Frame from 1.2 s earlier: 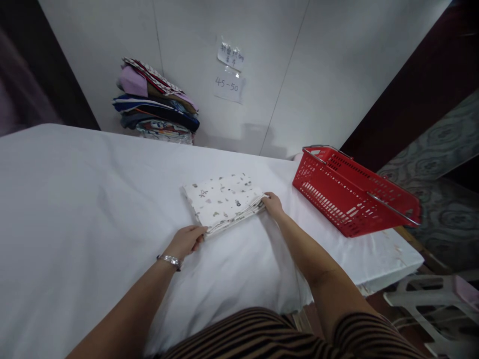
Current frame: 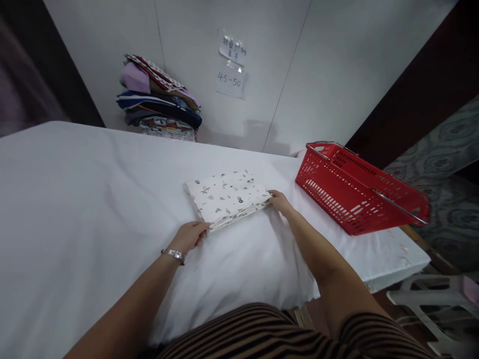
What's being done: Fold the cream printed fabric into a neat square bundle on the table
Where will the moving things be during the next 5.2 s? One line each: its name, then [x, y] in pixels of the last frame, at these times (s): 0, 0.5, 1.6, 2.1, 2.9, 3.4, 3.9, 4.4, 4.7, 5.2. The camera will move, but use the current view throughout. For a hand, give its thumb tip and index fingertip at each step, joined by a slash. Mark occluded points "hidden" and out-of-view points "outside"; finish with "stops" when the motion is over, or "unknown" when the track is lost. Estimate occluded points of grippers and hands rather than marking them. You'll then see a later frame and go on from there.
left hand: [210, 223]/[205, 233] [213, 220]/[206, 228] [210, 222]/[204, 232] [208, 226]/[206, 233] [208, 225]/[205, 232] [188, 189]/[190, 195] [191, 185]/[188, 193] [193, 187]/[193, 190] [191, 187]/[193, 188] [191, 186]/[188, 187]
right hand: [269, 201]/[265, 194] [271, 198]/[267, 191] [262, 196]/[262, 186] [249, 198]/[250, 190] [198, 201]/[194, 190] [200, 199]/[195, 189] [196, 202]/[189, 191] [193, 207]/[187, 196] [192, 207]/[187, 194] [235, 185]/[236, 178]

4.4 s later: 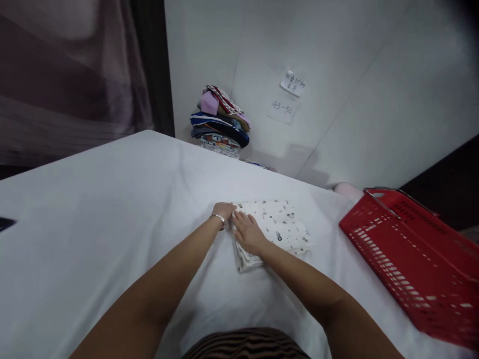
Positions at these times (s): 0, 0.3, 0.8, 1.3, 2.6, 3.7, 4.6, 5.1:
cream printed fabric: [270, 230] [268, 230] [262, 230] [269, 230] [263, 233] [264, 232] [263, 233] [259, 232]
left hand: [236, 207]/[236, 210] [234, 206]/[235, 208] [234, 206]/[231, 206] [243, 218]/[230, 213] [229, 242]/[219, 247] [240, 240]/[242, 225] [248, 246]/[244, 231] [250, 222]/[244, 207]
right hand: [235, 232]/[231, 218] [235, 231]/[232, 216] [275, 215]/[277, 206] [299, 219]/[300, 218] [276, 262]/[270, 258] [274, 266]/[268, 262] [278, 232]/[283, 221] [271, 220]/[276, 209]

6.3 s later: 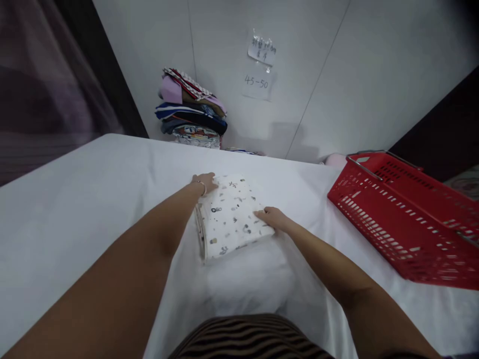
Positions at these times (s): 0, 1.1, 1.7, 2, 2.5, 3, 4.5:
cream printed fabric: [231, 216] [226, 226] [220, 228] [218, 226] [221, 224] [222, 224] [224, 219]
left hand: [217, 183]/[212, 175] [203, 271]/[203, 263] [206, 270]/[209, 259] [203, 274]/[212, 265] [201, 254]/[204, 257] [203, 256]/[203, 260] [200, 234]/[202, 235]
right hand: [256, 211]/[261, 215] [246, 248]/[242, 236] [211, 263]/[209, 255] [205, 256]/[212, 260] [209, 251]/[216, 257] [210, 251]/[212, 256] [204, 234]/[210, 237]

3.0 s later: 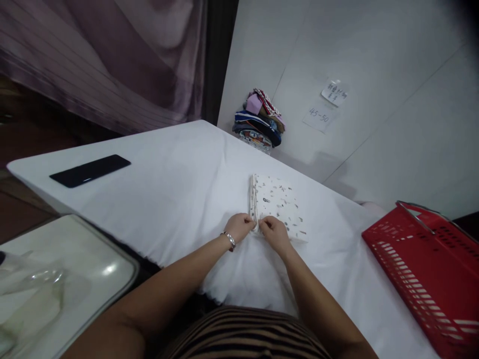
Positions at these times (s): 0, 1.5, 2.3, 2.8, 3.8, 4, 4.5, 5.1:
left hand: [253, 223]/[252, 227] [252, 208]/[253, 210] [251, 210]/[252, 209] [256, 210]/[254, 212] [255, 214]/[255, 216] [255, 213]/[255, 216] [256, 214]/[257, 219] [252, 209]/[251, 212]
right hand: [262, 221]/[260, 226] [258, 209]/[260, 214] stops

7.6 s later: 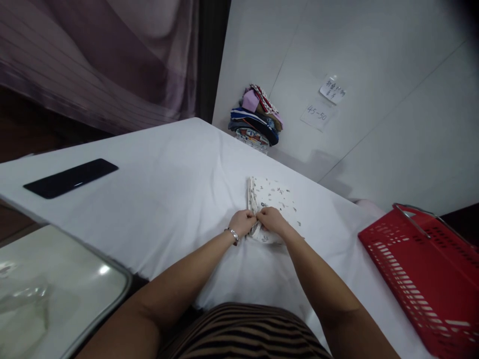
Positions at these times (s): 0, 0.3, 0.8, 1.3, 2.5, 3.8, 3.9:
right hand: [258, 215]/[259, 222] [255, 215]/[259, 222] [258, 215]/[261, 221] [259, 215]/[260, 220] [265, 212]/[260, 215] [257, 184]/[247, 185] [257, 185]/[247, 185]

